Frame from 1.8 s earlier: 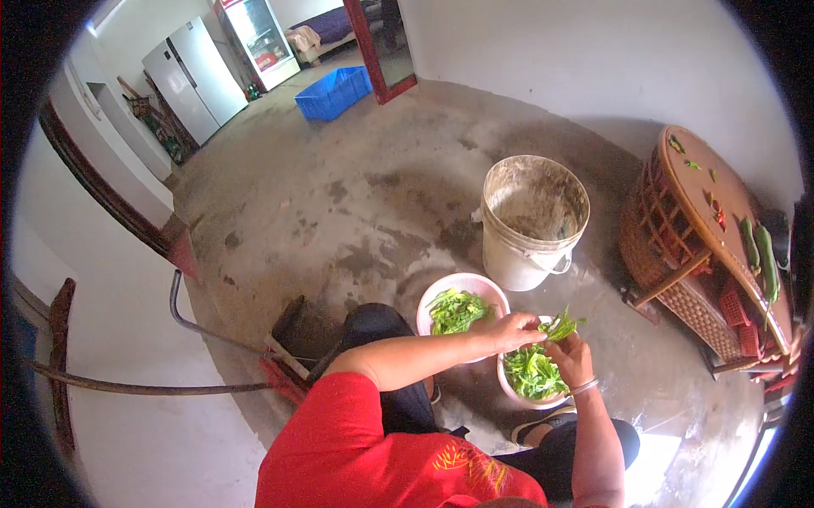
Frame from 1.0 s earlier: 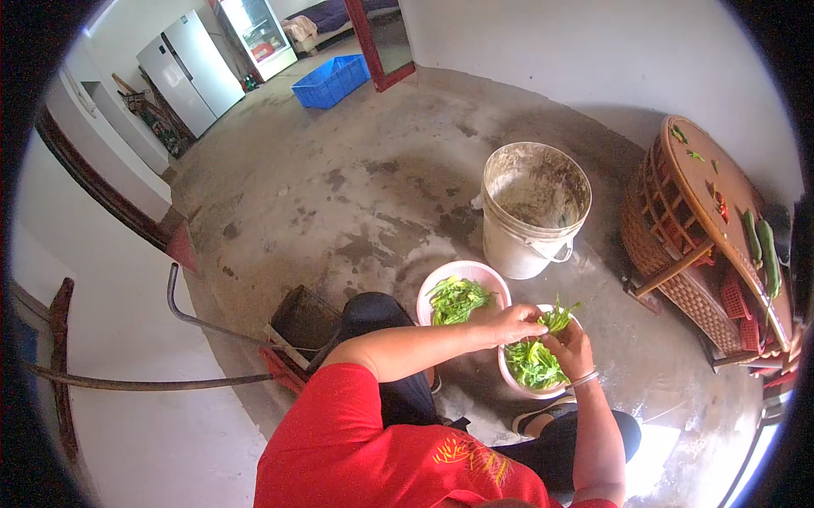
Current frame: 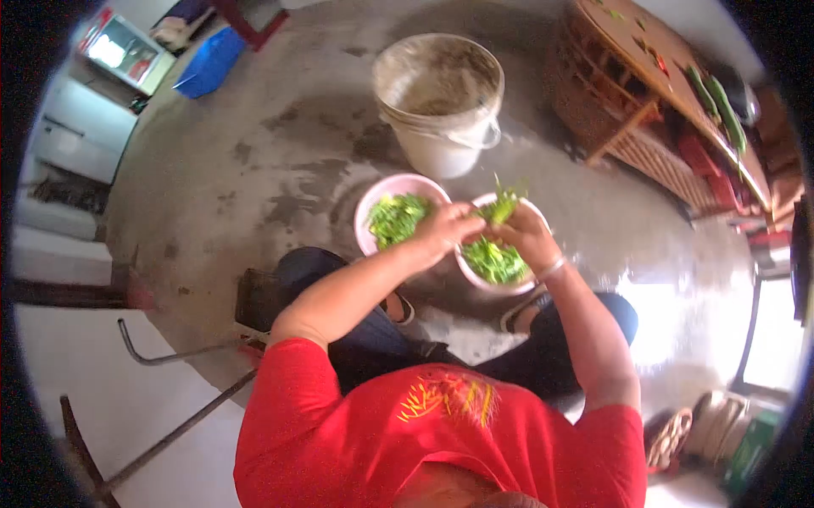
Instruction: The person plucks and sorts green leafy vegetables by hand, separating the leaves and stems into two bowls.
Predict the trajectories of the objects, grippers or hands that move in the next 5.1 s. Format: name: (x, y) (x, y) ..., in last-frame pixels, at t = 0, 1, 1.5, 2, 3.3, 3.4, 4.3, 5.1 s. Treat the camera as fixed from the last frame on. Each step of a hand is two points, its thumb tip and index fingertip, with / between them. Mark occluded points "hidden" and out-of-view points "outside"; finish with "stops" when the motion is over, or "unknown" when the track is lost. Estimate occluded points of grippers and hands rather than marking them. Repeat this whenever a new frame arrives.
leafy green sprig: (502, 208) (489, 205) (483, 196) (479, 213) (473, 217) (480, 241) hidden hidden
left hand: (482, 222)/(486, 221) (489, 217)/(491, 215) (483, 208)/(487, 206) (495, 226)/(494, 224) (490, 229)/(489, 232) (492, 250)/(489, 252) (487, 125)/(495, 131) (413, 242)/(414, 239)
right hand: (494, 227)/(491, 216) (492, 228)/(491, 226) (495, 222)/(491, 222) (494, 238)/(496, 231) (556, 192)/(539, 195) (548, 198)/(532, 197) (519, 214)/(519, 198) (506, 224)/(505, 215)

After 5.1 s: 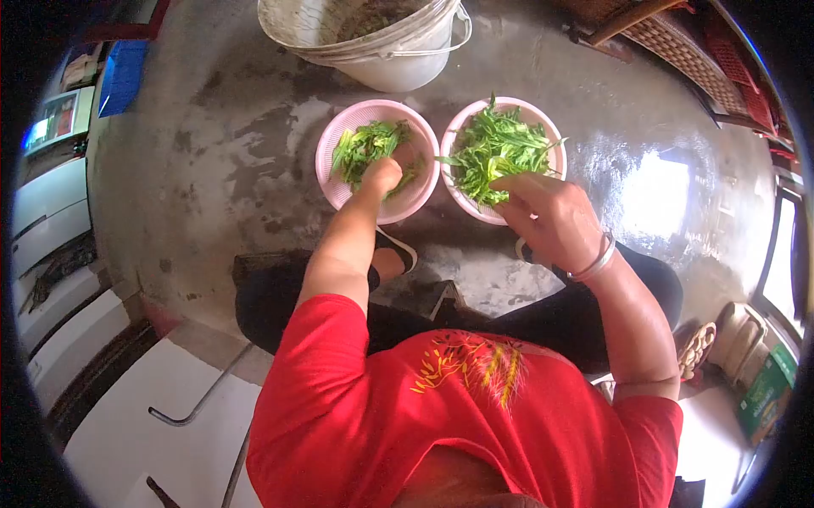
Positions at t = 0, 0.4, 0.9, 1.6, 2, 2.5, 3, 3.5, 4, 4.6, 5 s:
leafy green sprig: hidden hidden (385, 141) (445, 139) (495, 165) (529, 175) (549, 174) (540, 161) (519, 165) (521, 167) (529, 172)
left hand: (394, 177)/(394, 171) (405, 159)/(400, 158) (401, 159)/(393, 154) (434, 151)/(443, 142) (478, 184)/(480, 174) (501, 191)/(503, 182) (486, 181)/(499, 168) (523, 201)/(526, 187) (521, 186)/(526, 173) (520, 191)/(523, 185) (514, 194)/(519, 184)
right hand: (508, 207)/(504, 190) (505, 215)/(502, 196) (503, 218)/(499, 196) (503, 210)/(508, 182) (538, 196)/(546, 178) (538, 211)/(528, 201) (565, 186)/(541, 163) (565, 181)/(541, 159) (546, 204)/(528, 165) (529, 208)/(520, 192) (547, 196)/(527, 206)

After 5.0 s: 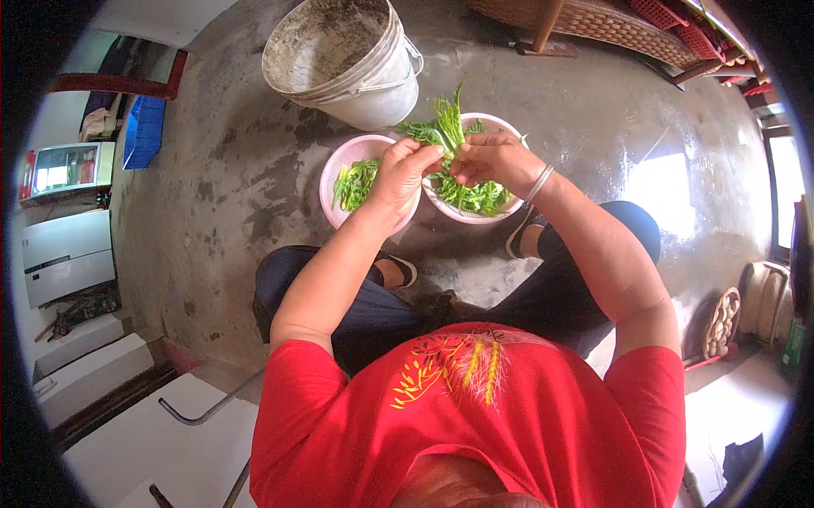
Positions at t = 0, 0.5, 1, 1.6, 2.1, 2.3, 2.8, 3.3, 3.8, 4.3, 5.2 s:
leafy green sprig: (445, 131) (438, 131) (433, 135) (415, 142) (402, 141) (399, 141) (457, 162) hidden hidden hidden hidden
left hand: (438, 149)/(442, 143) (441, 146)/(445, 146) (447, 151)/(450, 149) (447, 144)/(451, 143) (425, 132)/(436, 135) (422, 134)/(432, 137) (457, 157)/(458, 159) (398, 113)/(418, 115) (311, 119)/(317, 120) (374, 176)/(374, 176) (369, 223)/(364, 219)
right hand: (465, 145)/(453, 158) (458, 154)/(452, 165) (457, 163)/(455, 165) (454, 156)/(452, 161) (466, 127)/(454, 139) (480, 105)/(461, 107) (482, 112)/(468, 109) (442, 142)/(432, 106) (449, 133)/(436, 131) (446, 146)/(437, 144) (451, 164)/(445, 161)

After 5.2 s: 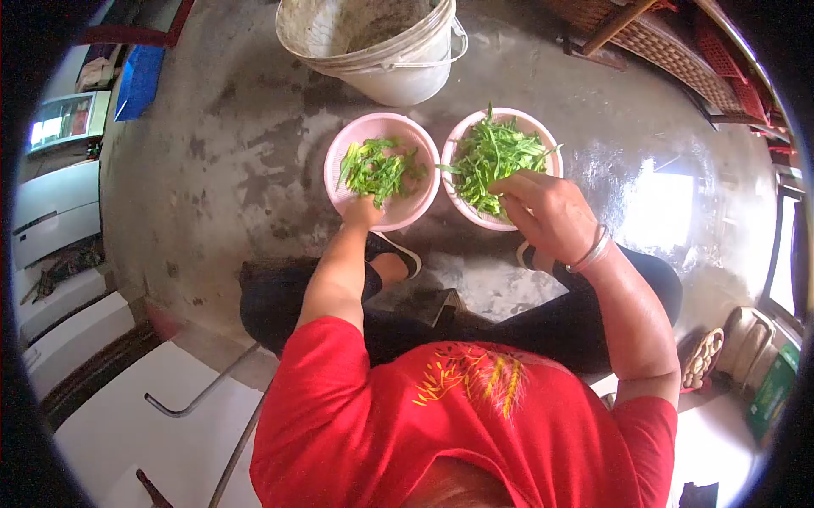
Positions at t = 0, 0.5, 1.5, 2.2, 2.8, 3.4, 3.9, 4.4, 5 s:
leafy green sprig: (365, 185) (361, 180) (486, 177) (465, 159) (476, 158) (487, 151) (477, 171) (468, 171) (493, 170)
left hand: (377, 211)/(372, 205) (362, 199)/(357, 203) (429, 143)/(437, 141) (492, 182)/(487, 175) (486, 181)/(497, 178) (478, 177)/(486, 174) (488, 195)/(493, 182) (462, 170)/(479, 168) (492, 194)/(483, 176)
right hand: (512, 200)/(504, 193) (504, 194)/(497, 188) (514, 194)/(496, 183) (489, 199)/(508, 172) (501, 189)/(502, 183) (512, 178)/(497, 181) (499, 206)/(485, 206) (506, 208)/(490, 213) (537, 168)/(529, 142)

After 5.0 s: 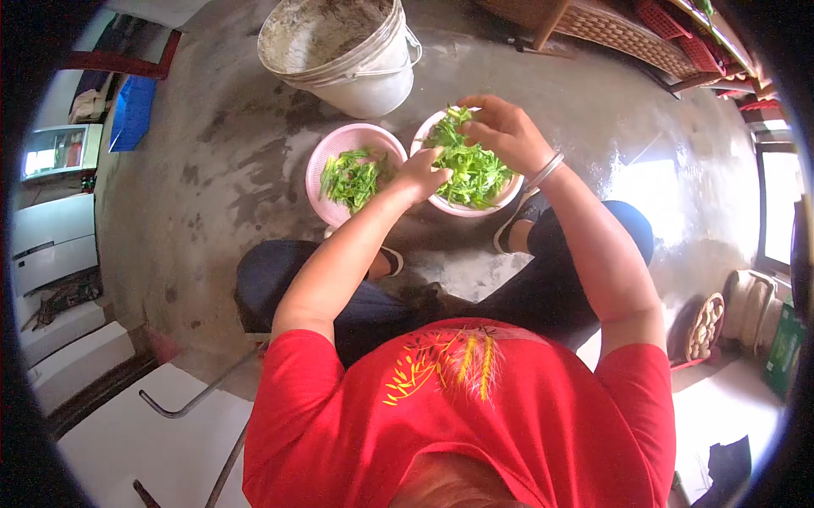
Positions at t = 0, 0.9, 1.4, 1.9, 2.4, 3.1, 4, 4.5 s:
leafy green sprig: hidden hidden hidden (368, 166) (346, 163) (435, 115) (411, 128) (422, 130)
left hand: (449, 170)/(441, 158) (317, 89)/(322, 95) (365, 171)/(367, 168) (378, 171)/(373, 166) (338, 168)/(340, 156) (420, 146)/(422, 140) stops
right hand: (470, 125)/(463, 108) (456, 147)/(451, 130) (444, 156)/(438, 143) (441, 161)/(434, 145) (440, 167)/(437, 154) (431, 157)/(432, 141) (431, 157)/(432, 141) (432, 157)/(431, 153)

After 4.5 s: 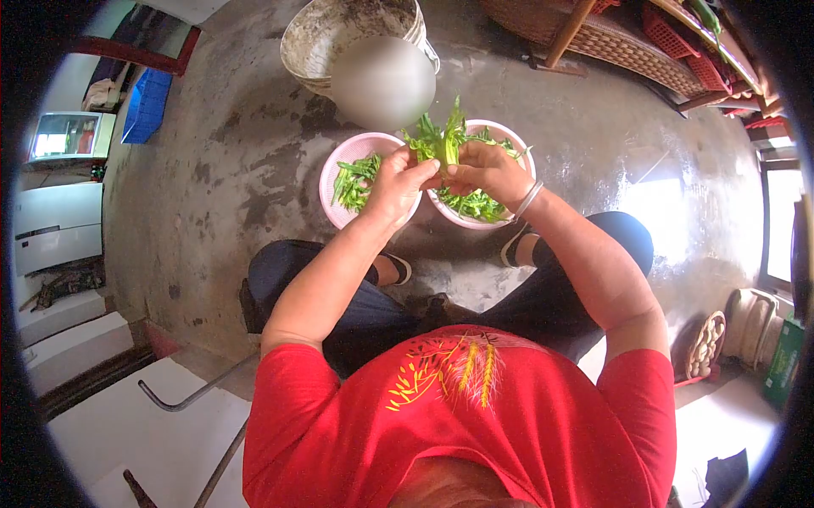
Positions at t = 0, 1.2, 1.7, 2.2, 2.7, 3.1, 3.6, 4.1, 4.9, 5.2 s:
leafy green sprig: (441, 141) (424, 140) (422, 147) (418, 148) (462, 158) hidden hidden hidden hidden hidden
left hand: (437, 160)/(439, 150) (424, 152)/(431, 146) (441, 164)/(442, 150) (434, 152)/(440, 148) (462, 171)/(449, 164) (490, 195)/(485, 161) (480, 193)/(487, 161) (434, 116)/(468, 132) (393, 185)/(391, 195) (394, 186)/(386, 197)
right hand: (449, 168)/(448, 164) (462, 146)/(452, 147) (452, 176)/(448, 161) (459, 169)/(454, 173) (529, 104)/(511, 104) (556, 98)/(536, 102) (524, 101)/(513, 92) (465, 147)/(460, 124) stops

